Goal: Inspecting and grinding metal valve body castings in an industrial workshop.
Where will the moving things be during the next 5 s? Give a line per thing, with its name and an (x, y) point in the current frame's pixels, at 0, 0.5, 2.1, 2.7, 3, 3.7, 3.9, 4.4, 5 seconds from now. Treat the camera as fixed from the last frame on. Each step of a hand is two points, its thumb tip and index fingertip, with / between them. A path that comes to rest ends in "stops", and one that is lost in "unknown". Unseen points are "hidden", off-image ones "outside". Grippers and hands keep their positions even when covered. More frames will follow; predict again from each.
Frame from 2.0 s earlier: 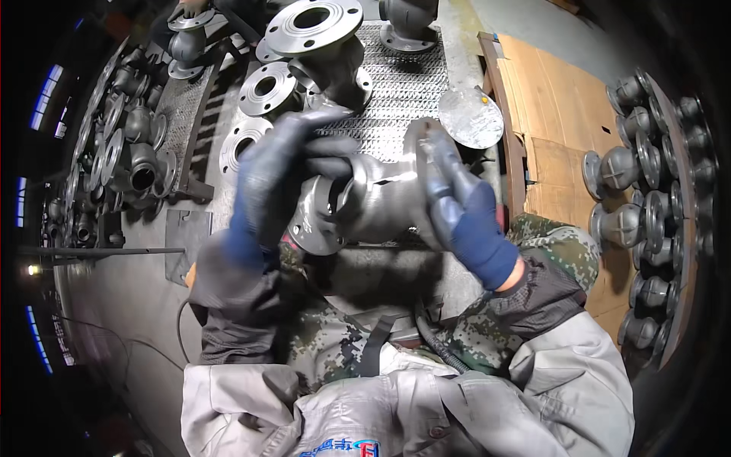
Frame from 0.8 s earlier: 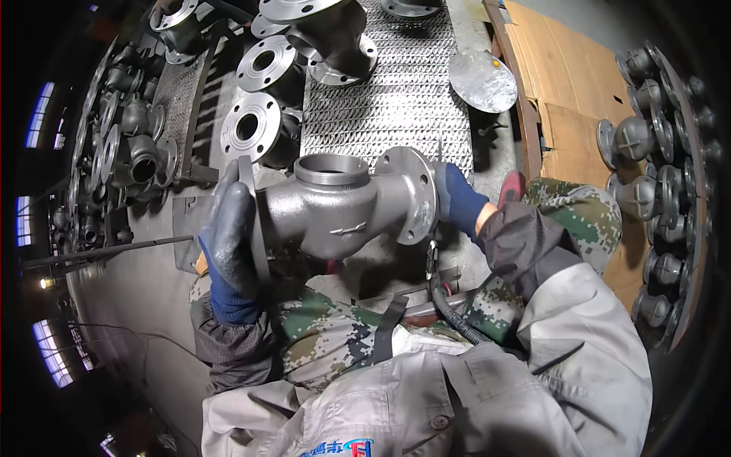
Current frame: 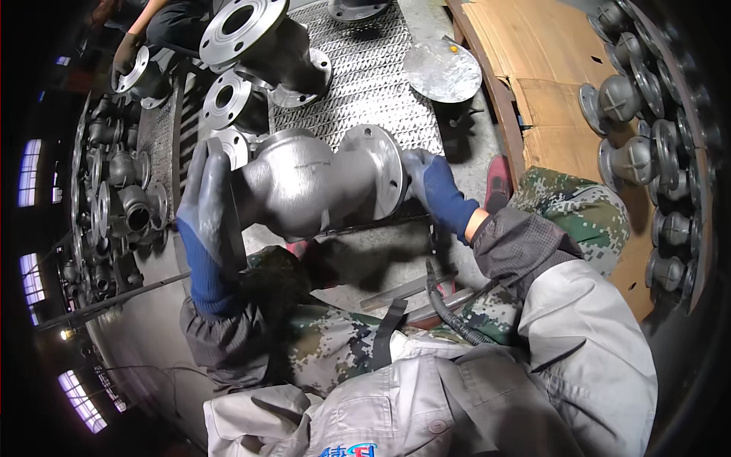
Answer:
grey flanged valve body casting: (306, 185) (287, 205) (302, 218) (297, 190) (292, 191) (288, 184) (289, 178) (288, 195) (372, 162)
thin metal chisel: hidden hidden (425, 163) (440, 124) (424, 157) (439, 125) (432, 117) (432, 100) (433, 80)
left hand: (226, 185)/(224, 144) (205, 229)/(215, 208) (235, 232)/(225, 190) (226, 203)/(209, 164) (220, 211)/(214, 186) (182, 198)/(189, 173) (174, 205)/(172, 171) (157, 190)/(183, 156) (301, 144)/(295, 112)
right hand: (406, 150)/(398, 160) (387, 172)/(380, 172) (403, 177)/(398, 190) (408, 143)/(390, 138) (398, 166)/(384, 167) (410, 143)/(393, 142) (404, 128)/(389, 121) (355, 210)/(337, 142) (426, 108)/(414, 88)

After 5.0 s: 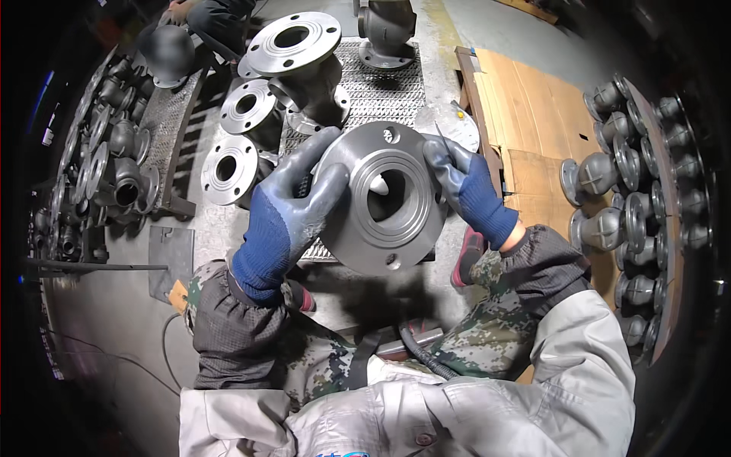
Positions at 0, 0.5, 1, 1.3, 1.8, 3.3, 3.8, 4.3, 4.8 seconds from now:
grey flanged valve body casting: (383, 200) (392, 177) (342, 187) (304, 217) (391, 189) (621, 290) (609, 294) stops
thin metal chisel: (443, 142) (473, 146) (437, 124) (372, 151) (460, 146) (626, 313) (634, 308) (606, 322) (616, 282)
left hand: (338, 169)/(333, 141) (376, 145)/(370, 125) (308, 215)/(298, 181) (246, 216)/(283, 207) (321, 177)/(346, 165) (612, 277)/(595, 282) (636, 268)/(641, 265) (550, 220)/(569, 209) (366, 204)/(362, 198)
right hand: (433, 164)/(424, 145) (445, 162)/(431, 171) (399, 135)/(384, 153) (346, 167)/(333, 180) (439, 147)/(430, 162) (624, 262)/(624, 262) (620, 308)/(618, 309) (600, 318)/(591, 317) (611, 275)/(602, 264)

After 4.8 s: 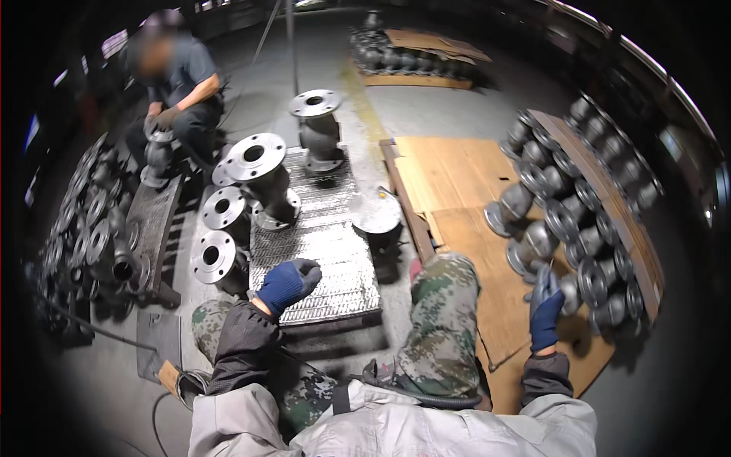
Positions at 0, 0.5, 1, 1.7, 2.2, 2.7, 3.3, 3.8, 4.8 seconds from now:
grey flanged valve body casting: (265, 181) (271, 184) (265, 202) (264, 273) (279, 273) (337, 273) (268, 295) (267, 276) (257, 305)
thin metal chisel: (549, 272) hidden hidden (346, 207) (344, 213) (368, 207) (319, 256) hidden hidden
left hand: (319, 271)/(316, 270) (269, 167)/(252, 150) (252, 202)/(249, 170) (222, 259)/(214, 235) (240, 246)/(250, 244) (310, 232)/(313, 229) (239, 250)/(245, 248) (259, 311)/(223, 261) (217, 338)/(204, 319)
right hand: (540, 268)/(531, 265) (361, 188)/(361, 185) (355, 182)/(354, 179) (336, 211)/(334, 220) (332, 215)/(329, 225) (352, 217)/(351, 228) (296, 271)/(291, 274) (265, 283)/(255, 275) (325, 283)/(319, 289)

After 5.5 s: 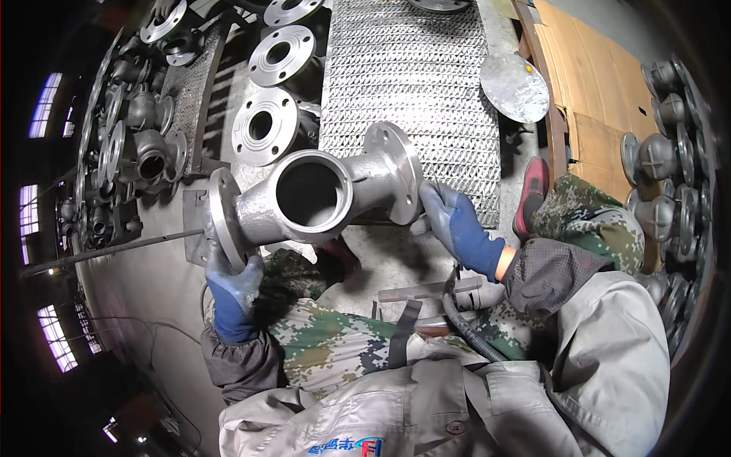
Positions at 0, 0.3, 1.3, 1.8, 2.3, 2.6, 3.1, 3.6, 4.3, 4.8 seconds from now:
grey flanged valve body casting: (314, 197) (312, 193) (330, 190) (330, 189) (313, 191) (328, 182) (335, 176) (335, 178) (329, 176) (328, 176)
pneumatic die grinder with hose: hidden hidden (409, 287) (278, 267) (267, 260) (463, 200) (438, 187) (434, 188) (420, 194) (426, 197)
thin metal chisel: hidden (426, 216) (429, 271) (294, 288) hidden hidden hidden hidden hidden hidden
left hand: (250, 253)/(232, 222) (247, 247)/(231, 212) (218, 238)/(232, 168) (224, 220)/(260, 160) (276, 203)/(277, 150) (290, 193)/(255, 149) (264, 205)/(222, 156) (266, 201)/(225, 156) (260, 197)/(215, 156) (263, 198)/(217, 156)
right hand: (422, 190)/(410, 195) (432, 231)/(438, 227) (420, 319)/(401, 303) (305, 307)/(304, 284) (313, 260)/(306, 323) (455, 199)/(427, 179) (434, 195)/(421, 176) (433, 199)/(420, 169) (423, 207)/(408, 181) (420, 204)/(409, 183)

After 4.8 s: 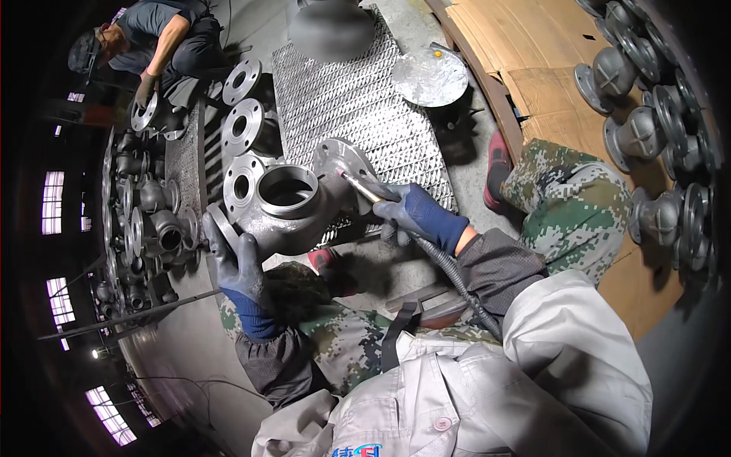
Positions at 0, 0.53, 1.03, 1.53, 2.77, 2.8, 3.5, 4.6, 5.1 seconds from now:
pneumatic die grinder with hose: (378, 202) (375, 197) (376, 199) (375, 200) (362, 195) (354, 201) (292, 262) (302, 255) (310, 249)
left hand: (242, 236)/(208, 215) (241, 237)/(209, 215) (241, 236)/(210, 214) (242, 236)/(212, 214) (230, 248)/(209, 218) (229, 246)/(210, 218) (236, 248)/(211, 217) (232, 242)/(214, 216) (226, 239)/(218, 213)
right hand: (371, 209)/(364, 196) (370, 206)/(363, 190) (371, 210)/(364, 196) (374, 211)/(368, 193) (364, 214)/(361, 189) (356, 223)/(350, 195) (295, 266)/(283, 243) (301, 265)/(290, 243) (308, 263)/(301, 239)

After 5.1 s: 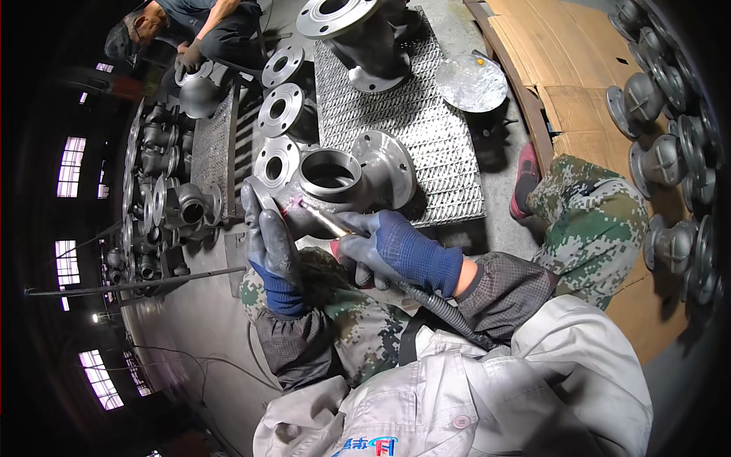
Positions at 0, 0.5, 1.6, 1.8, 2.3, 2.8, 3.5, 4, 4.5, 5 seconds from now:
grey flanged valve body casting: (327, 189) (327, 187) (328, 188) (328, 187) (327, 196) (333, 214) (345, 251) (356, 224) (349, 203) (343, 202)
pneumatic die grinder with hose: (345, 233) (335, 235) (338, 233) (338, 236) (379, 197) (439, 174) (413, 182) (449, 143) (452, 148) (444, 152)
thin metal chisel: hidden hidden hidden hidden hidden hidden (427, 170) (454, 137) hidden hidden
left hand: (263, 213)/(255, 188) (263, 214)/(247, 188) (264, 215)/(249, 187) (262, 216)/(249, 189) (284, 224)/(247, 193) (280, 262)/(250, 228) (256, 265)/(280, 248) (290, 253)/(257, 207) (282, 216)/(275, 187) (280, 233)/(269, 205)
right hand: (342, 245)/(335, 223) (333, 246)/(320, 224) (334, 249)/(326, 225) (336, 251)/(325, 228) (390, 216)/(378, 195) (433, 178)/(433, 181) (409, 186)/(410, 192) (441, 149)/(444, 151) (443, 153)/(444, 153) (439, 156)/(437, 156)

